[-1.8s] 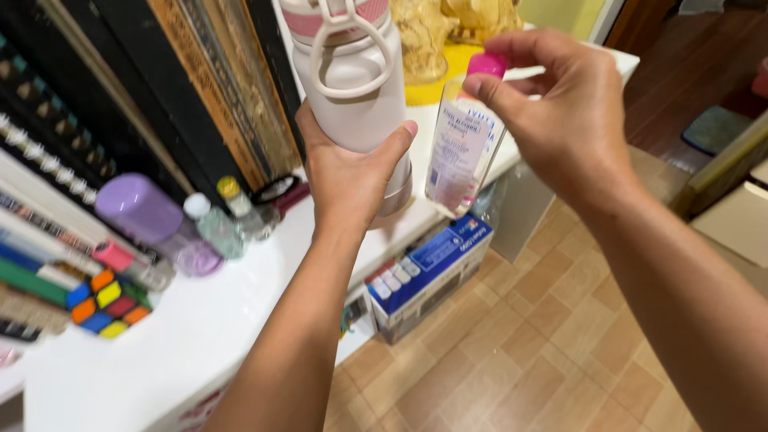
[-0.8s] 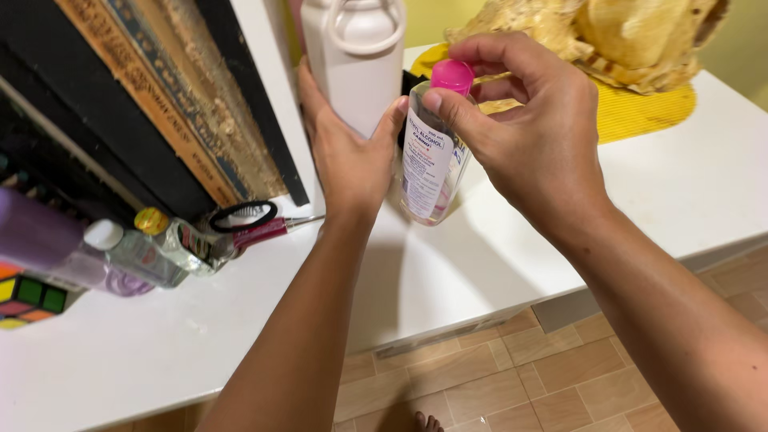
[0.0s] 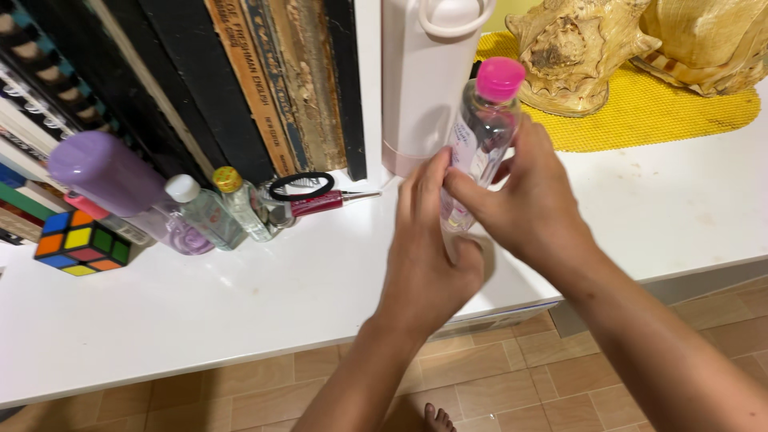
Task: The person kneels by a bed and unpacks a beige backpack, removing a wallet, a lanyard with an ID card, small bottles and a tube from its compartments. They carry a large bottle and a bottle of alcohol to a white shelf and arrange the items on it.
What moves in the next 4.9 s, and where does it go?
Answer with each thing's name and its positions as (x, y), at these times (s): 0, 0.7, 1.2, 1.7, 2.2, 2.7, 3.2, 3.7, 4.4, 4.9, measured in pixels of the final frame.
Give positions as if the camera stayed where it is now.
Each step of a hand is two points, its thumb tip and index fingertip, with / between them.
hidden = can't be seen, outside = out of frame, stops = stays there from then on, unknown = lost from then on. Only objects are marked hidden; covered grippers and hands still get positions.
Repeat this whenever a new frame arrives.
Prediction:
clear alcohol bottle with pink cap: (482, 144) (482, 160) (506, 136) (506, 136) hidden hidden hidden hidden hidden hidden
left hand: (463, 228)/(436, 143) (453, 207)/(445, 174) (469, 201)/(449, 166) (595, 237)/(642, 156) (709, 420)/outside outside unknown
right hand: (447, 178)/(473, 124) (484, 208)/(500, 165) (528, 198)/(569, 156) (612, 258)/(740, 233) outside unknown

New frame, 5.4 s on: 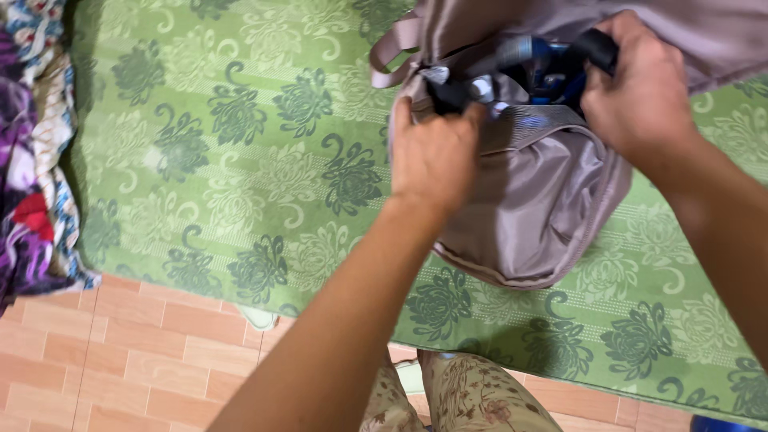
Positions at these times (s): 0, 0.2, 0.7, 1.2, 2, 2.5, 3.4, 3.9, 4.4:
beige backpack: (528, 132) (531, 130) (520, 126) (520, 128) (517, 134) (548, 157) (548, 157) (545, 149) (536, 149)
black glasses case: (449, 96) (449, 96) (449, 96) (455, 100) (465, 106) (521, 142) (388, 219) (409, 193) (406, 174)
frosted blue perfume bottle: hidden hidden hidden hidden hidden (525, 63) (420, 168) (434, 163) (422, 141)
blue and black pouch: (562, 72) (586, 82) (569, 64) (580, 60) (568, 70) stops
left hand: (458, 135)/(472, 122) (469, 116)/(477, 105) (536, 137)/(513, 137) (471, 98)/(474, 67) (434, 119)/(452, 81) (501, 169)/(495, 108) (352, 171)/(426, 158) (381, 141)/(434, 155) (382, 121)/(424, 139)
right hand: (599, 69)/(597, 47) (637, 90)/(619, 56) (495, 101)/(465, 100) (500, 77)/(495, 62) (495, 95)/(483, 77) (532, 89)/(544, 52) (429, 108)/(423, 112) (494, 120)/(495, 104) (461, 84)/(469, 82)

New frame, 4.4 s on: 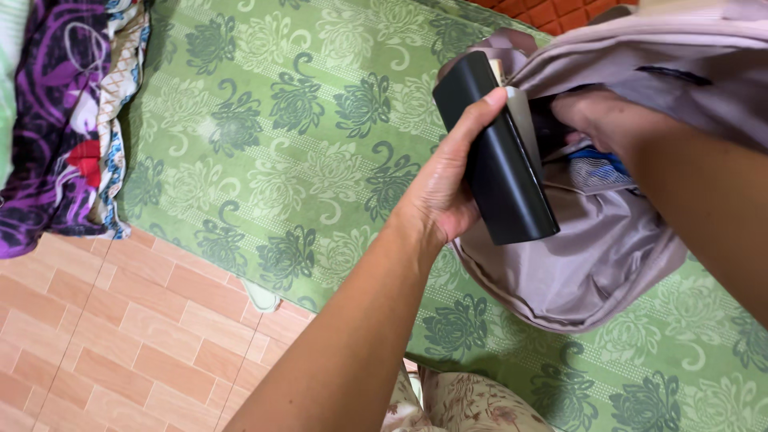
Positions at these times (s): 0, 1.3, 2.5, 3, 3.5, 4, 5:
beige backpack: (594, 174) (566, 231) hidden hidden hidden hidden hidden
black glasses case: (497, 150) (331, 288) hidden hidden hidden hidden hidden
frosted blue perfume bottle: (521, 122) (348, 258) hidden hidden hidden hidden hidden
left hand: (495, 94)/(517, 124) (255, 265)/(338, 221) unknown
right hand: (534, 101)/(539, 102) (516, 125)/(469, 120) unknown

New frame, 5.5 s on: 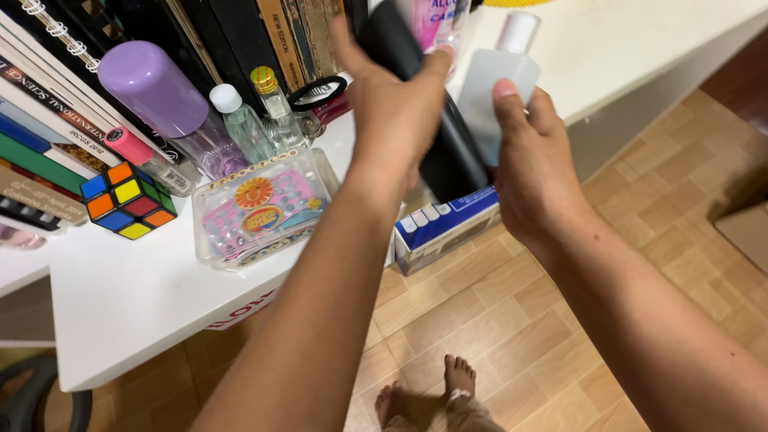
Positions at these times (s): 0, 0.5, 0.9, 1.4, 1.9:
black glasses case: (426, 106) (418, 119) (415, 145) (343, 163) (363, 156)
frosted blue perfume bottle: (496, 96) (535, 82) (506, 89) (491, 99) (493, 81)
left hand: (450, 49)/(344, 25) (369, 67)/(350, 86) (377, 84)/(407, 114) (370, 123)/(369, 107) (368, 198)/(340, 128)
right hand: (507, 85)/(492, 81) (567, 68)/(539, 69) (533, 74)/(506, 67) (512, 89)/(494, 80) (488, 67)/(499, 41)

